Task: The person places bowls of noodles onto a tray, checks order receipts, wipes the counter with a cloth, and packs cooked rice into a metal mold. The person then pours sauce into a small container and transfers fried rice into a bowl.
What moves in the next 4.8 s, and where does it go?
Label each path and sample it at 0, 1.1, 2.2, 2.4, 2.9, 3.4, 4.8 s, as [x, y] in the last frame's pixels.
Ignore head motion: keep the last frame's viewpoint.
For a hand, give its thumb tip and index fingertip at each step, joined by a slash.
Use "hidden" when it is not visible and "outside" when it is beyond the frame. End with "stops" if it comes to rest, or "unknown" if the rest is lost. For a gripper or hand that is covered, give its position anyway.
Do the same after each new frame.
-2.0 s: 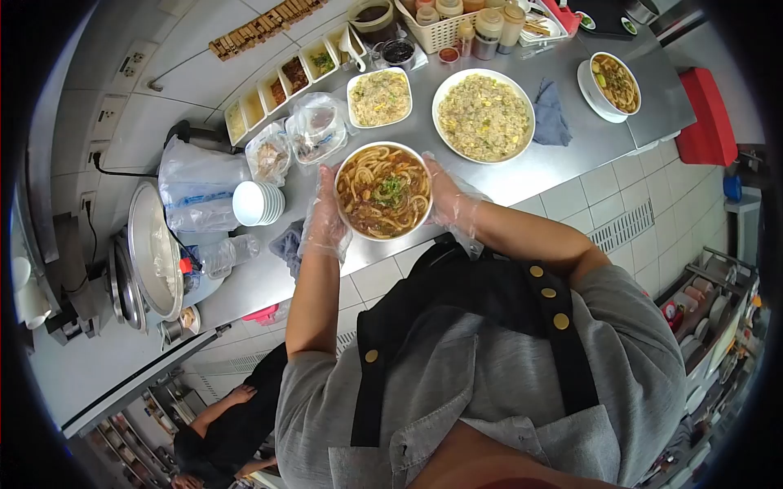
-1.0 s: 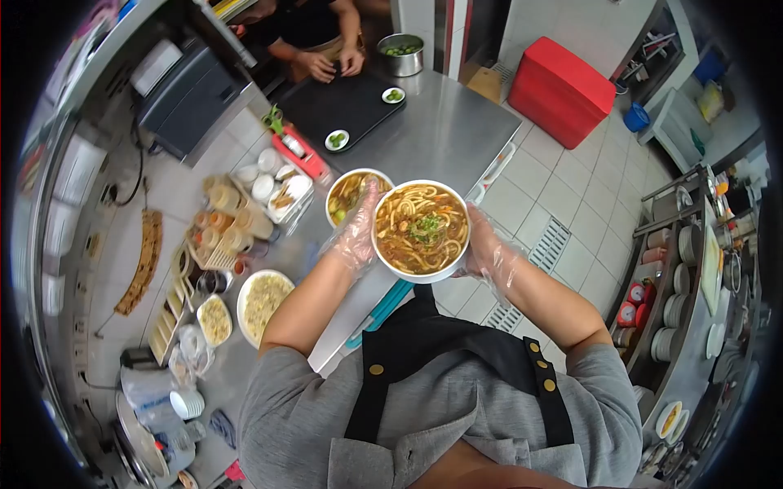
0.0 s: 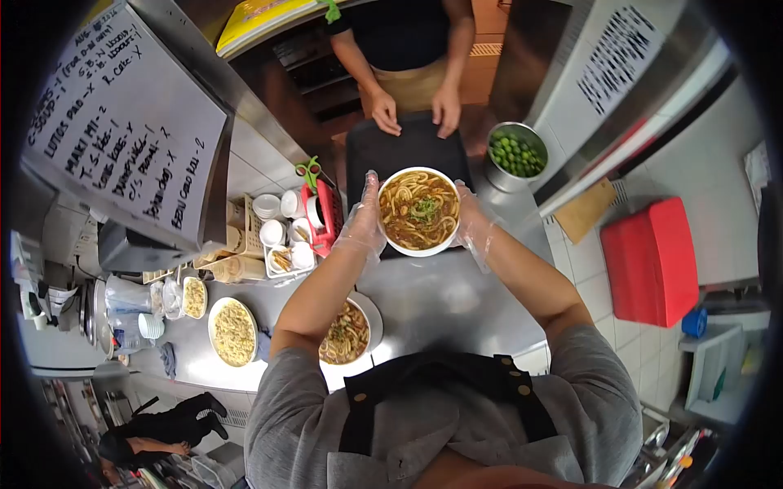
white bowl of noodle soup with scallions: [418, 211] [395, 127] stops
white bowl of noodle soup with green vegetables: [345, 333] [345, 333] [343, 321] [359, 287] [407, 199] [381, 185] [381, 185]
left hand: [371, 174]/[398, 183] [277, 306]/[284, 299] [290, 303]/[314, 294] [307, 262]/[337, 255] [359, 176]/[383, 182] [361, 206]/[353, 197] [91, 279]/[60, 253]
right hand: [455, 182]/[427, 190] [391, 293]/[395, 284] [377, 279]/[353, 293] [401, 245]/[372, 258] [444, 170]/[427, 181] [451, 180]/[455, 172] [292, 364]/[310, 317]

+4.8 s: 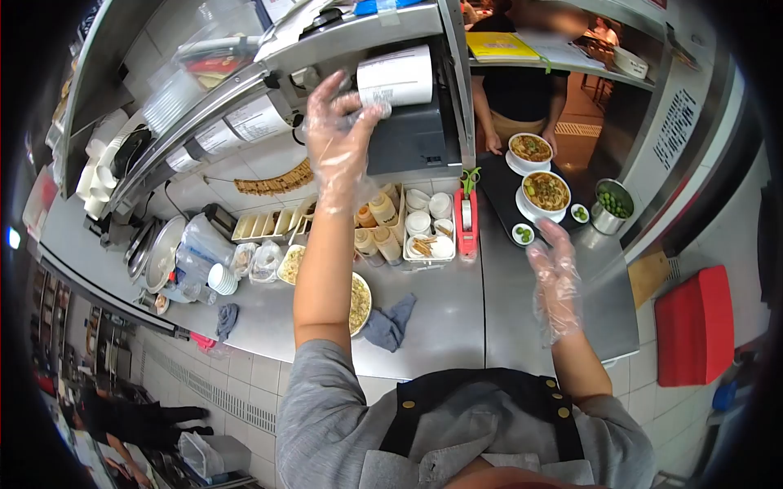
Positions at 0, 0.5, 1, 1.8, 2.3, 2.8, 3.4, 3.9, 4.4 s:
short white order receipt: [395, 78] [481, 228] [481, 261] [417, 252] [156, 191] [163, 192] hidden hidden hidden
white printed order slip: hidden hidden hidden [458, 289] [346, 265] [264, 260] [229, 323] [198, 348] [144, 373]
left hand: [387, 110]/[344, 74] [473, 273]/[433, 203] [476, 293]/[470, 256] [435, 283]/[418, 254] [160, 201]/[136, 198] [149, 190]/[148, 181] [231, 326]/[230, 316] [195, 356]/[200, 353] [135, 376]/[135, 376]
right hand: [532, 251]/[546, 222] [490, 261]/[486, 225] [493, 285]/[489, 257] [466, 302]/[469, 247] [356, 273]/[349, 255] [273, 277]/[267, 238] [238, 329]/[228, 295] [208, 357]/[208, 347] [152, 374]/[154, 371]

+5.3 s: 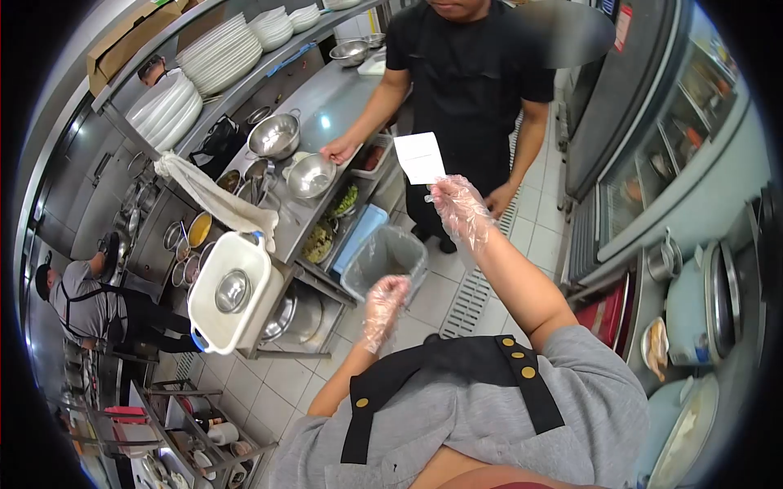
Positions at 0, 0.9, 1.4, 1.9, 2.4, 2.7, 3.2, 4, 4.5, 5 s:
left hand: [407, 283]/[406, 280] [282, 189]/[284, 181] [320, 405]/[312, 397] outside outside outside unknown
right hand: [437, 178]/[441, 179] [287, 182]/[282, 196] [264, 376]/[276, 382] outside outside outside unknown

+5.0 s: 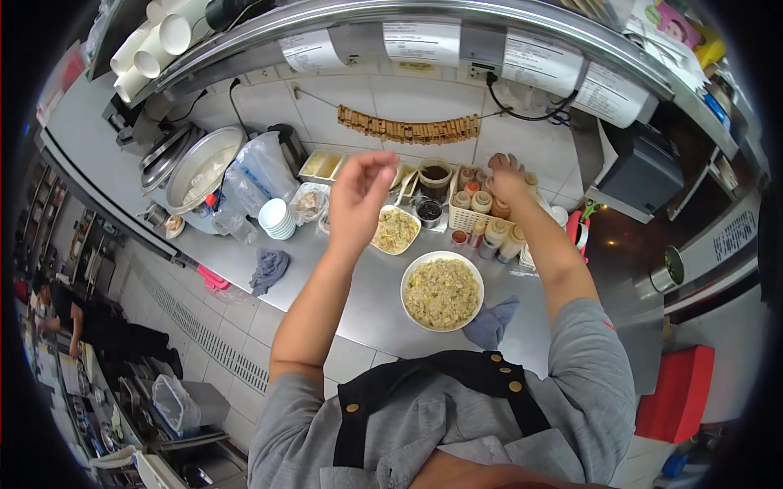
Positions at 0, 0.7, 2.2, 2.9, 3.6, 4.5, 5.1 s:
white marked order receipt: [609, 95] [614, 99] [558, 345] [567, 340] [608, 262] [683, 79] [651, 14]
left hand: [392, 173]/[387, 156] [598, 142]/[564, 89] [533, 354]/[547, 345] [517, 317]/[521, 299] [453, 321]/[457, 302] [396, 322]/[400, 307] [412, 306]/[420, 292]
right hand: [492, 180]/[494, 164] [565, 309]/[575, 291] [539, 356]/[553, 341] [554, 351]/[563, 332] [597, 271]/[587, 255] [677, 96]/[671, 66] [649, 11]/[646, 8]

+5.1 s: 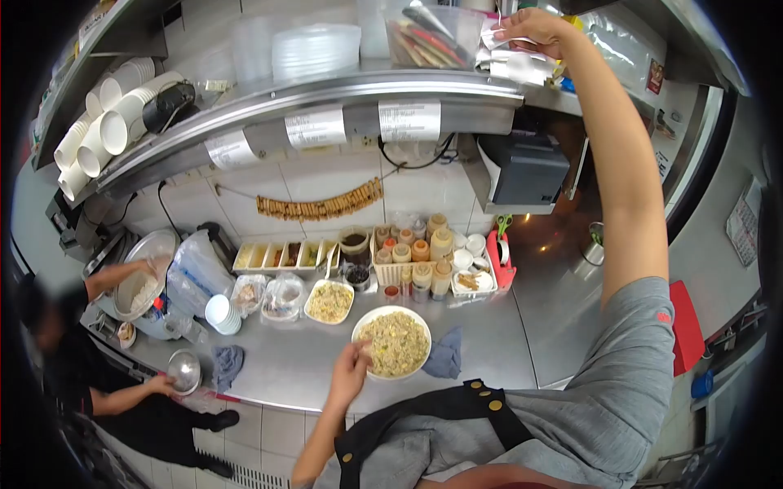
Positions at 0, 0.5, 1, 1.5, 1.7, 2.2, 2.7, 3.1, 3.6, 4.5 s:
white printed order receipt: [409, 121] [409, 124] [452, 143] [446, 157] [460, 156] [452, 147] [445, 122] stops
small white sauce dish: hidden hidden hidden hidden hidden [475, 250] [511, 318] [511, 329] [512, 331] [518, 310]
squeeze bottle of dark sauce: [418, 225] [418, 225] [418, 225] [418, 225] [418, 225] [418, 225] [423, 223] [417, 223] [420, 215] [491, 284]
left hand: [365, 357]/[368, 343] [397, 146]/[393, 137] [447, 144]/[429, 144] [446, 171]/[418, 154] [455, 178]/[438, 164] [441, 148]/[429, 128] [420, 218]/[419, 213] [422, 229]/[424, 220] [423, 223]/[420, 202] [502, 291]/[506, 289]
right hand: [499, 34]/[497, 32] [529, 83]/[546, 33] [554, 232]/[556, 228] [468, 267]/[467, 261] [462, 268]/[460, 264] [469, 253]/[472, 255] [505, 334]/[508, 331] [503, 349]/[508, 340] [503, 349]/[510, 326] [505, 326]/[518, 293]

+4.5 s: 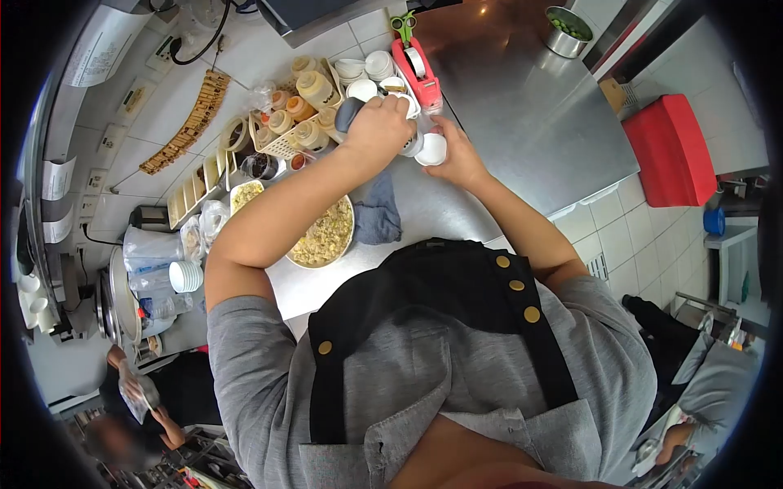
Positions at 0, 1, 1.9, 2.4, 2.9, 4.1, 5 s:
blue-gray wiping cloth: [378, 214] [378, 214] [378, 214] [378, 214] [378, 214] [377, 190] [387, 192]
small white sauce dish: [431, 149] [434, 148] [528, 102] [557, 87] stops
squeeze bottle of dark sauce: [377, 123] [378, 114] [383, 144] [245, 82] [288, 83] stops
slim silver pen: hidden hidden hidden hidden [372, 141] [482, 200] [501, 212]
left hand: [396, 130]/[403, 124] [398, 124]/[402, 118] [405, 151]/[387, 118] [256, 69]/[221, 83] [306, 99]/[289, 90] [370, 155]/[375, 145] [385, 175]/[382, 162]
right hand: [428, 169]/[434, 118] [432, 168]/[437, 117] [521, 110]/[540, 94] [510, 66]/[531, 48] [384, 152]/[379, 145] [488, 209]/[493, 207] [506, 223]/[510, 223]

